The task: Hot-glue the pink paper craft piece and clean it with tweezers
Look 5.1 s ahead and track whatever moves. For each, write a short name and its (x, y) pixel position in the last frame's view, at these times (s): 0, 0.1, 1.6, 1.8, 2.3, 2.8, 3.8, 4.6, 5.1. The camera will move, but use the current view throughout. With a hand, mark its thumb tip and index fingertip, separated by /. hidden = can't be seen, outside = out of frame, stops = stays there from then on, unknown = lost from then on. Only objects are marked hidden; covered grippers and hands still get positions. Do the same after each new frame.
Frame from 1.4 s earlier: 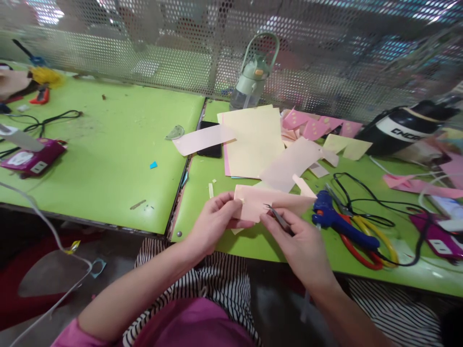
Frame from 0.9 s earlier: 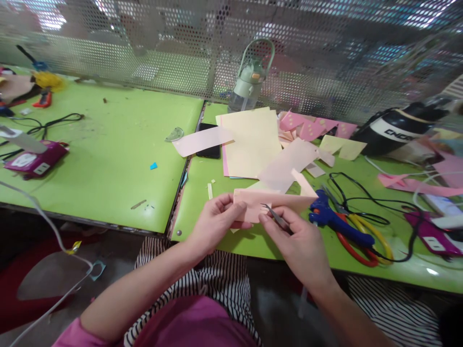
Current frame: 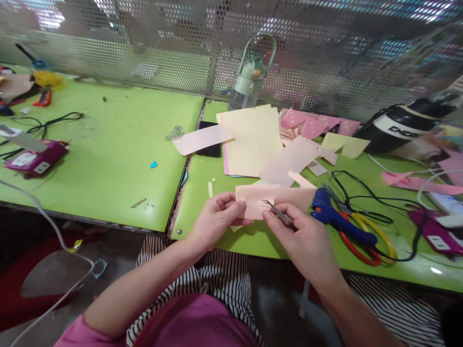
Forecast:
folded pink paper craft piece: (271, 200) (271, 200) (275, 197) (264, 183) (210, 130) (205, 124) (211, 126) (251, 187) (251, 185)
dark metal tweezers: (281, 215) (281, 215) (287, 212) (279, 204) (257, 199) (258, 187) (268, 219) (265, 229) (263, 230)
left hand: (252, 199)/(250, 206) (251, 200)/(248, 206) (252, 201)/(252, 203) (242, 191)/(242, 193) (195, 151)/(191, 150) (189, 152)/(186, 151) (192, 155)/(189, 155) (229, 200)/(232, 197) (229, 199)/(232, 195)
right hand: (264, 211)/(267, 219) (264, 211)/(266, 219) (268, 206)/(271, 217) (268, 202)/(266, 207) (255, 198)/(253, 203) (250, 183)/(251, 190) (256, 212)/(261, 223) (253, 222)/(257, 233) (252, 222)/(259, 231)

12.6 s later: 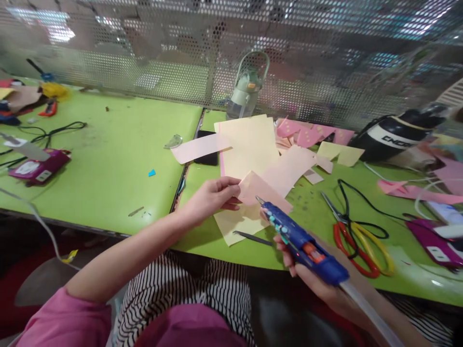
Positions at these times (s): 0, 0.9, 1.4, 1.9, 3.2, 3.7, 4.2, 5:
folded pink paper craft piece: (263, 193) (261, 192) (257, 192) (253, 185) (247, 175) (247, 175) (247, 175) (257, 191)
dark metal tweezers: (254, 238) (254, 238) (254, 238) (254, 238) (247, 236) (249, 236) (247, 236) (253, 215)
blue hot glue gun: hidden (289, 236) (309, 240) hidden (313, 199) stops
left hand: (242, 187)/(247, 188) (242, 189)/(251, 188) (240, 188)/(248, 189) (228, 179)/(233, 176) (223, 170)/(227, 167) (224, 172)/(229, 168) (224, 172)/(230, 168) (234, 188)/(234, 189)

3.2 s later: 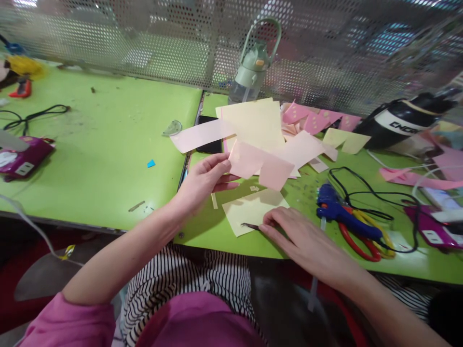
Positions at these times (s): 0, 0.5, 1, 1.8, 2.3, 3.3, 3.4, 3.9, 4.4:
folded pink paper craft piece: (260, 165) (261, 165) (261, 165) (271, 183) (265, 185) (264, 189) (264, 190) (269, 189) (270, 175)
dark metal tweezers: (256, 227) (257, 228) (256, 228) (266, 208) (268, 208) (264, 207) (265, 207) (284, 219) (275, 208)
left hand: (234, 160)/(238, 156) (235, 162)/(240, 157) (235, 162)/(241, 158) (246, 180)/(246, 181) (247, 180)/(250, 178) (257, 198)/(256, 182) (258, 201)/(256, 182) (251, 189)/(247, 172) (249, 180)/(237, 159)
right hand: (260, 223)/(267, 230) (256, 224)/(262, 230) (254, 224)/(260, 233) (261, 208)/(278, 217) (267, 208)/(283, 218) (267, 211)/(279, 217) (267, 211)/(279, 217) (292, 221)/(285, 225) (265, 203)/(257, 204)

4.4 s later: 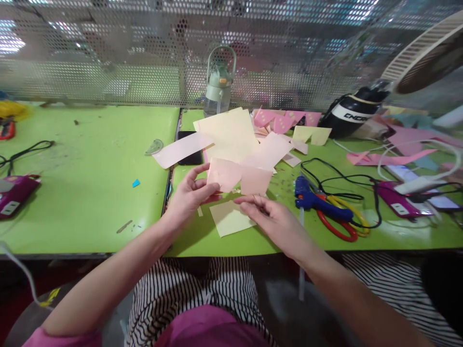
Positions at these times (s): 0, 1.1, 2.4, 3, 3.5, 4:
folded pink paper craft piece: (240, 176) (242, 176) (257, 170) (239, 179) (214, 185) (213, 183)
dark metal tweezers: (252, 205) (247, 197) (267, 188) (248, 192) (282, 186) hidden
left hand: (222, 184)/(212, 166) (223, 186)/(215, 166) (200, 165)/(204, 170) (213, 160)/(221, 167) (186, 158)/(195, 164) (182, 170)/(176, 171)
right hand: (240, 203)/(236, 205) (230, 190)/(232, 200) (249, 182)/(249, 190) (231, 191)/(235, 200) (269, 186)/(268, 190) unknown

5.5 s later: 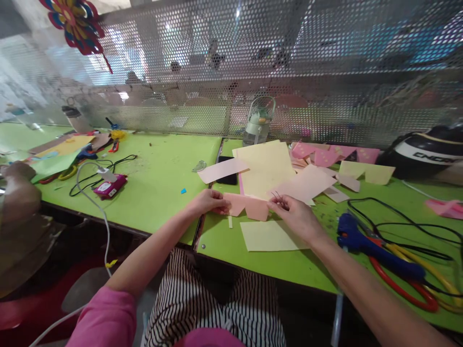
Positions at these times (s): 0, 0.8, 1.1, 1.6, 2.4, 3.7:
folded pink paper craft piece: (245, 205) (246, 206) (246, 206) (255, 212) (245, 206) (245, 206)
dark metal tweezers: (279, 200) (334, 226) (337, 225) (319, 229) (310, 233) (310, 233)
blue hot glue gun: (365, 245) (365, 245) (365, 245) (365, 245) (353, 229) (379, 215)
left hand: (232, 203)/(228, 204) (223, 205)/(220, 207) (233, 211)/(228, 219) (261, 203)/(258, 200) (248, 180)/(250, 185) (226, 180)/(227, 182)
right hand: (266, 201)/(270, 206) (319, 228)/(319, 230) (320, 223)/(319, 231) (307, 227)/(302, 226) (363, 255)/(353, 246) (367, 224)/(363, 222)

